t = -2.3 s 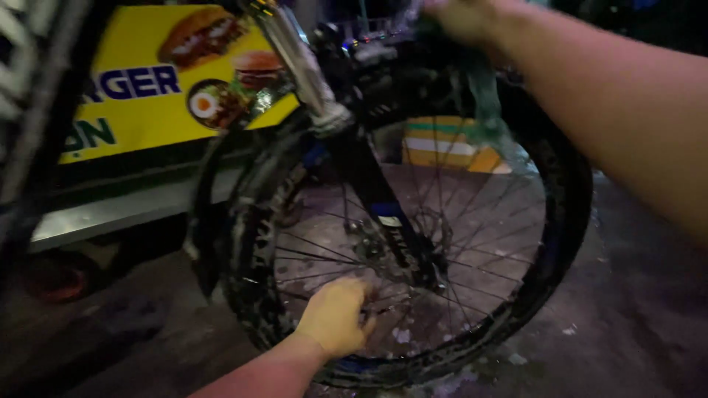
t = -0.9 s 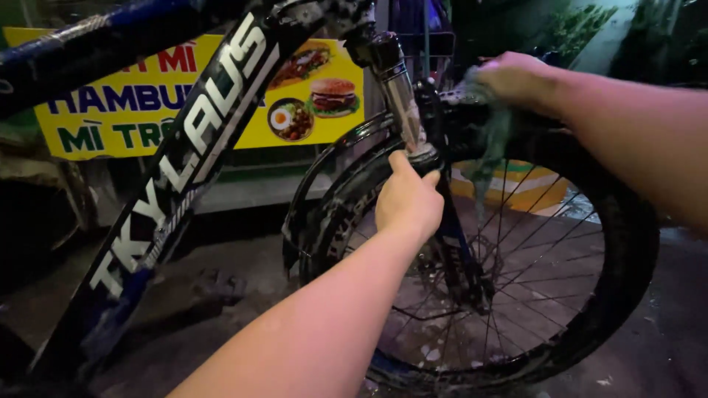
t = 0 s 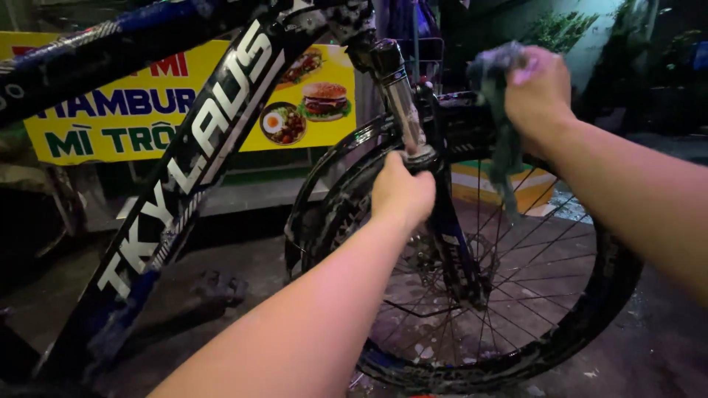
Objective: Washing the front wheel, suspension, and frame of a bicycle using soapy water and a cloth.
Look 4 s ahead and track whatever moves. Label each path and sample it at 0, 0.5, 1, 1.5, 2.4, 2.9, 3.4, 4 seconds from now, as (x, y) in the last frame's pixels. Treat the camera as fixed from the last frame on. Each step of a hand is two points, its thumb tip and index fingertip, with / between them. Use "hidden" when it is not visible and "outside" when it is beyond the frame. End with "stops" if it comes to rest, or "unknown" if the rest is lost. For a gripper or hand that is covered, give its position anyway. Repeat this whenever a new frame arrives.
green mesh washing cloth: (500, 105) (455, 112) (433, 70) (486, 143) (446, 188) (435, 218) (456, 262) (450, 191)
left hand: (424, 167)/(402, 157) (382, 97)/(419, 94) (365, 72)/(419, 71) (414, 196)/(433, 203) (407, 198)/(414, 193) (409, 220)/(416, 215) (436, 278)/(438, 266) (425, 213)/(421, 199)
right hand: (507, 70)/(499, 67) (409, 128)/(421, 77) (406, 103)/(401, 48) (525, 107)/(536, 98) (426, 218)/(441, 191) (431, 244)/(436, 216) (442, 289)/(450, 259) (436, 218)/(445, 202)

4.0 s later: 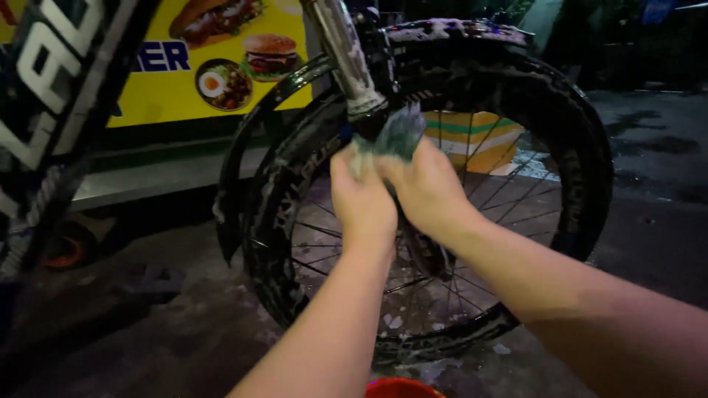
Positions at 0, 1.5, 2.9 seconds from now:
green mesh washing cloth: (393, 137) (353, 250) outside
left hand: (369, 163)/(365, 149) (331, 265)/(334, 250) (176, 41)/(108, 13)
right hand: (380, 167)/(389, 149) (343, 253)/(347, 229) outside

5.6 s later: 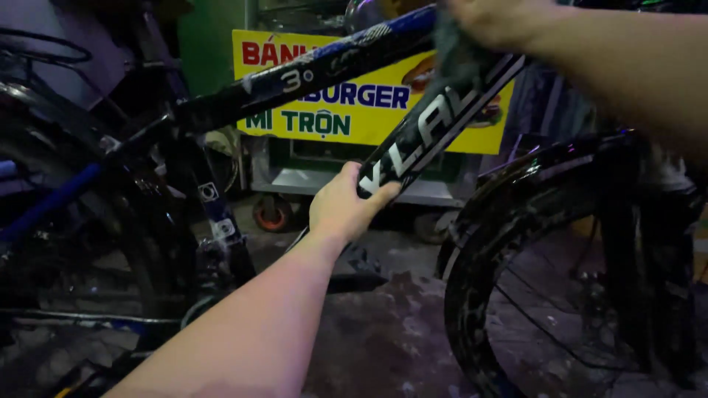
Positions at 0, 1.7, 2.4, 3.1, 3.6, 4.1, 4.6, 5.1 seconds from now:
green mesh washing cloth: (458, 44) (496, 81) (354, 239) (402, 188) (449, 123) (439, 143) (330, 266) (433, 161)
left hand: (397, 188)/(362, 173) (367, 247)/(330, 225) (349, 261)/(330, 225) (395, 191)/(343, 139) (466, 86)/(438, 94) (468, 110)/(455, 127) (339, 278)/(349, 254) (473, 156)/(461, 137)
right hand: (448, 3)/(456, 23) (520, 50)/(523, 49) (338, 233)/(330, 200) (386, 175)/(383, 146) (512, 95)/(554, 55) (519, 69)/(514, 87) (514, 71)/(511, 81) (499, 84)/(487, 99)

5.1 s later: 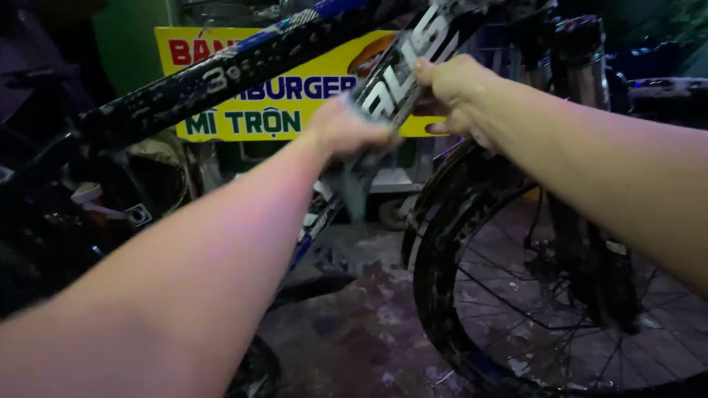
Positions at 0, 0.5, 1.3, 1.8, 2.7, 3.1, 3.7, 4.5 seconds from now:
green mesh washing cloth: (360, 149) (377, 118) (260, 282) (295, 261) (400, 121) (328, 106) (385, 164) (378, 238)
black bicycle front wheel: (586, 271) (586, 271) (586, 271) (586, 271) (586, 271) (586, 271) (586, 271) (622, 263)
left hand: (395, 140)/(385, 121) (400, 133)/(370, 100) (284, 295)/(272, 256) (335, 235)/(321, 216) (416, 124)/(353, 103) (302, 102)/(292, 109) (384, 138)/(342, 130) (386, 207)/(347, 177)
right hand: (413, 64)/(407, 80) (419, 83)/(411, 104) (446, 224)/(433, 231) (485, 257)/(469, 260) (543, 327)/(522, 318) (534, 324)/(513, 316) (576, 243)/(559, 225) (613, 229)/(672, 199)

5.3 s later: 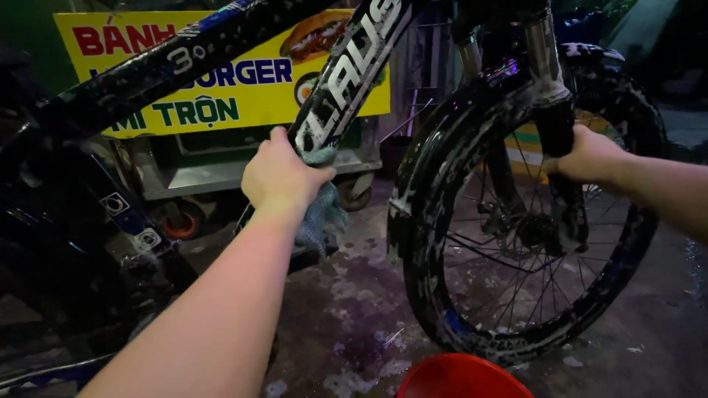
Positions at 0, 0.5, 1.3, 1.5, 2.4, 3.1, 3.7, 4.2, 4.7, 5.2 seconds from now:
green mesh washing cloth: (321, 205) (399, 272) outside outside hidden (445, 283) (381, 238) (466, 275) (502, 196) (545, 122)
black bicycle front wheel: (525, 221) (497, 225) stops
left hand: (331, 176)/(285, 143) (377, 225)/(365, 221) (414, 336)/(415, 338) (423, 351)/(424, 359) outside (388, 266)/(392, 270) (351, 198)/(368, 200) (404, 217)/(360, 199) (400, 208)/(344, 174) (418, 197)/(369, 152)
right hand: (541, 170)/(556, 142) (484, 252)/(487, 208) (459, 390)/(443, 362) (470, 395)/(453, 372) outside (438, 292)/(456, 253) (382, 254)/(379, 221) (480, 288)/(471, 269) (504, 205)/(524, 178) (526, 156)/(567, 124)

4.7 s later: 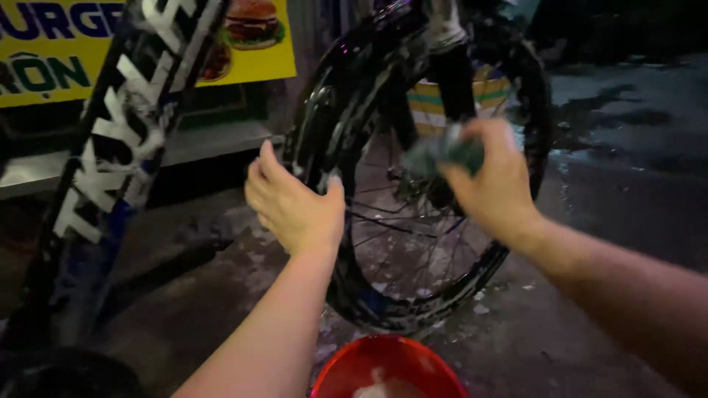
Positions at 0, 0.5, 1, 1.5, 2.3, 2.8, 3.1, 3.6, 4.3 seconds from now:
green mesh washing cloth: (445, 155) (481, 77) (480, 77) (471, 92) (496, 95) (475, 95) (479, 104) (487, 171) (481, 144)
left hand: (340, 180)/(272, 146) (359, 167)/(299, 119) (358, 165)/(299, 117) (354, 172)/(298, 121) (355, 172)/(298, 123) (356, 173)/(299, 124) (353, 174)/(296, 126) (353, 177)/(296, 129) (351, 178)/(292, 130)
right hand: (447, 166)/(465, 135) (464, 115)/(500, 78) (457, 103)/(495, 68) (463, 96)/(458, 87) (511, 92)/(487, 77) (444, 128)/(484, 74) (452, 136)/(487, 106) (471, 192)/(475, 178) (462, 168)/(487, 140)

